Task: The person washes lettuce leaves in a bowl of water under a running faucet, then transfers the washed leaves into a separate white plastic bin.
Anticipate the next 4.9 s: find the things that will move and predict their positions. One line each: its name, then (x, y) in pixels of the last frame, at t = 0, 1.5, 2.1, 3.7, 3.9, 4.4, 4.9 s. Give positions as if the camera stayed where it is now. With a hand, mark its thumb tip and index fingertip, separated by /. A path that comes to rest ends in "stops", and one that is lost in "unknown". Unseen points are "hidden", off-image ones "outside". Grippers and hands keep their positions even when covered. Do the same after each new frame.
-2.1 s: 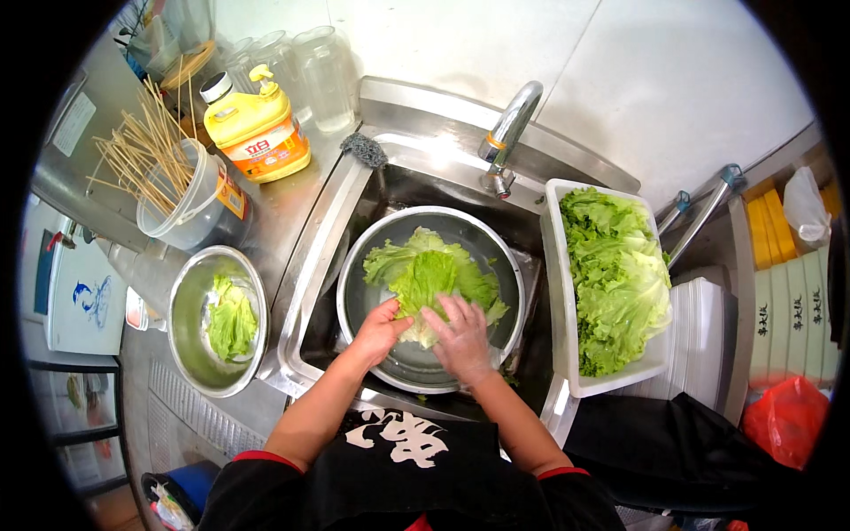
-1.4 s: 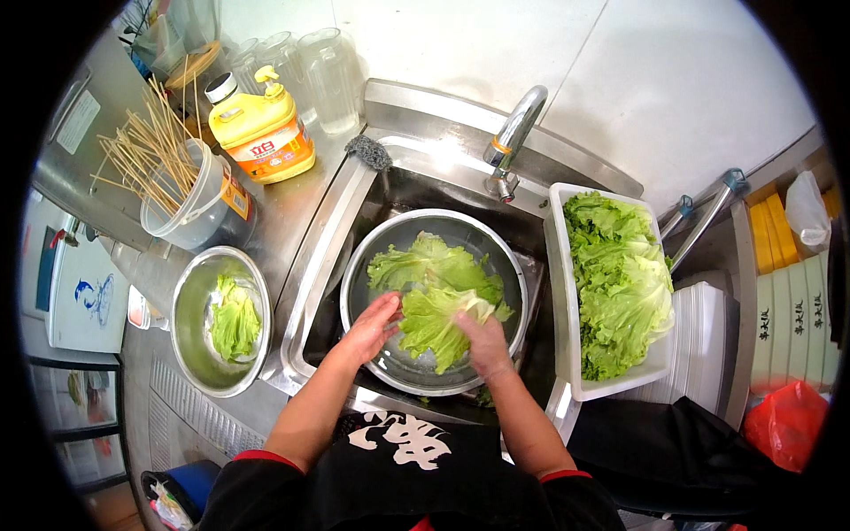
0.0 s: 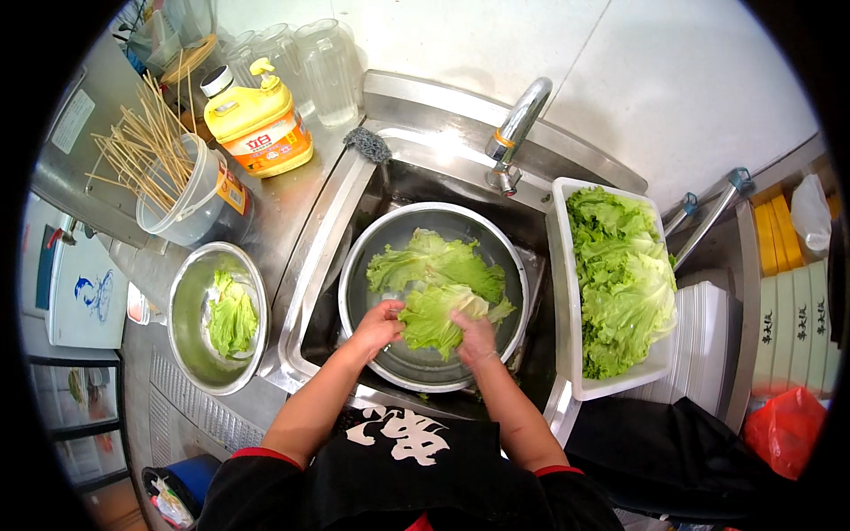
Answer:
broad green lettuce leaf: (437, 316) (388, 305) (222, 304) (226, 312) stops
lettuce leaf with pale stem: (458, 265) (458, 265) (458, 265) (427, 315) (417, 328) (400, 329) (395, 335)
left hand: (405, 328)/(406, 307) (378, 330)/(382, 298) (222, 327)/(193, 296) (368, 328)/(369, 311) (403, 310)/(413, 306) (399, 311)/(407, 306) (398, 315)/(407, 310)
right hand: (453, 311)/(455, 297) (439, 299)/(428, 298) (460, 325)/(458, 313) (445, 307)/(428, 305) (441, 303)/(420, 306) (419, 319)/(426, 278) (429, 310)/(425, 295)

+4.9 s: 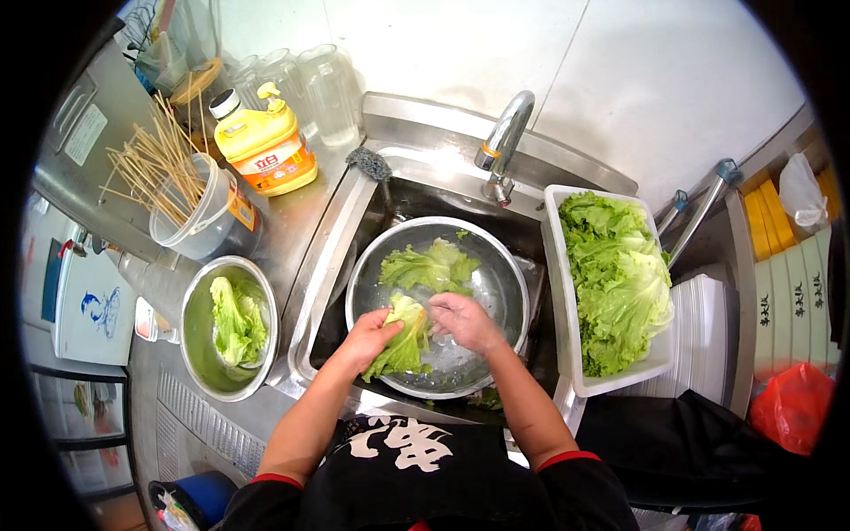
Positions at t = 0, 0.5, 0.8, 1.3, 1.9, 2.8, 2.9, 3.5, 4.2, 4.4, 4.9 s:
lettuce leaf with pale stem: (401, 339) (401, 350) (400, 344) (403, 341) (401, 341) (402, 326) (403, 324) (402, 324) (397, 320) (400, 314) (412, 333)
left hand: (404, 323)/(412, 318) (412, 352)/(417, 338) (415, 331)/(417, 321) (415, 329)/(417, 321) (406, 307)/(409, 308) (399, 313)/(408, 305) (403, 318)/(407, 306) (405, 319)/(399, 302) (404, 318)/(400, 300) (399, 330)/(402, 302) (404, 349)/(417, 322)
right hand: (433, 318)/(429, 304) (419, 345)/(420, 334) (421, 326)/(422, 324) (436, 318)/(438, 315) (471, 315)/(469, 310) (421, 333)/(419, 328) (424, 330)/(424, 324) (436, 327)/(434, 315) (442, 368)/(439, 360) (496, 391)/(499, 381) (446, 318)/(428, 314)

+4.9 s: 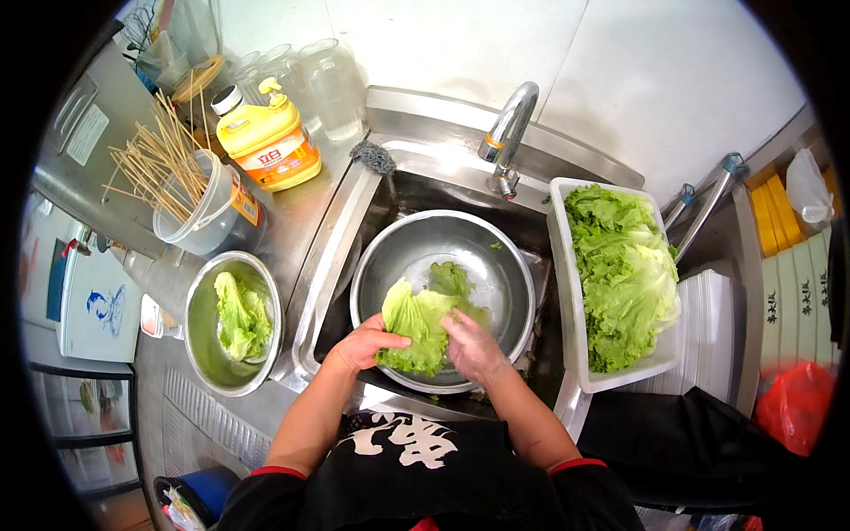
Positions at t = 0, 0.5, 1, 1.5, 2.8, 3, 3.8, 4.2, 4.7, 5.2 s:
lettuce leaf with pale stem: (416, 328) (422, 325) (425, 336) (416, 338) (406, 334) (401, 333) (407, 325) (408, 302) (410, 322) (401, 298)
left hand: (408, 344)/(421, 316) (413, 332)/(421, 315) (406, 335)/(413, 319) (412, 329)/(420, 324) (409, 322)/(416, 311) (404, 323)/(411, 309) (388, 308)/(394, 293) (389, 304)/(374, 290) (413, 311)/(408, 319) (400, 302)/(407, 294)
right hand: (450, 312)/(432, 309) (467, 303)/(446, 297) (440, 324)/(442, 304) (422, 310)/(422, 294) (449, 298)/(443, 299) (431, 321)/(418, 317) (433, 309)/(427, 303) (431, 315)/(436, 301) (423, 325)/(425, 311) (402, 322)/(418, 293)

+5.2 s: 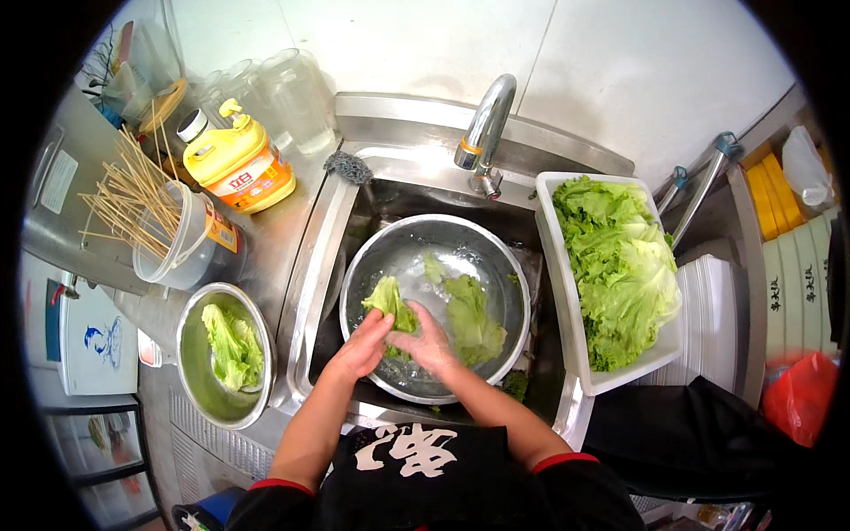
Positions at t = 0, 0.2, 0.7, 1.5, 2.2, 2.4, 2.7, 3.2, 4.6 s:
lettuce leaf with pale stem: (392, 312) (394, 324) (412, 303) (384, 299) (358, 317) (363, 317) (383, 348) (243, 347) (232, 354)
ruffled green lettuce leaf: hidden hidden (466, 293) (448, 335) (441, 384) (453, 370) (388, 371) (265, 361) (237, 361)
small lettuce scrap: (433, 268) (433, 268) (433, 268) (433, 268) (433, 268) (433, 268) (433, 268) (433, 268) (374, 360)
left hand: (391, 317)/(398, 307) (374, 308)/(380, 299) (387, 321)/(398, 311) (373, 289)/(385, 286) (345, 306)/(359, 300) (344, 312)/(363, 301) (386, 340)/(399, 330) (248, 356)/(234, 332) (367, 340)/(378, 340)
right hand: (395, 336)/(409, 304) (410, 328)/(409, 310) (433, 328)/(425, 318) (459, 340)/(447, 320) (472, 378)/(448, 345) (470, 363)/(450, 331) (393, 353)/(397, 319) (405, 334)/(413, 307) (441, 361)/(446, 338)

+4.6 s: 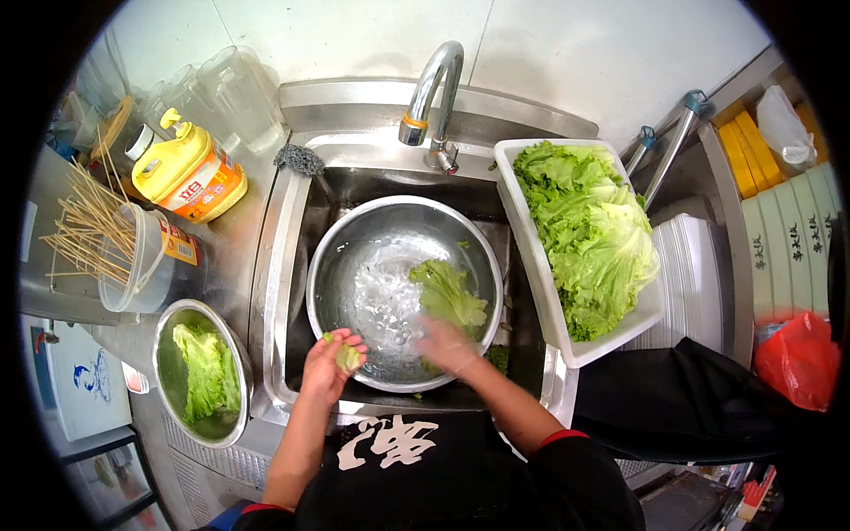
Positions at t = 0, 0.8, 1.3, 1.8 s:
limp green lettuce leaf: (449, 295) (424, 311) (413, 300) (429, 298)
small lettuce scrap: (347, 356) (353, 373) (351, 380) (352, 384)
left hand: (338, 335)/(348, 333) (354, 352)/(360, 348) (351, 359)/(356, 353) (353, 363)/(358, 358)
right hand: (417, 346)/(418, 322) (441, 294)/(431, 280) (430, 313)/(426, 299) (419, 330)/(418, 325)

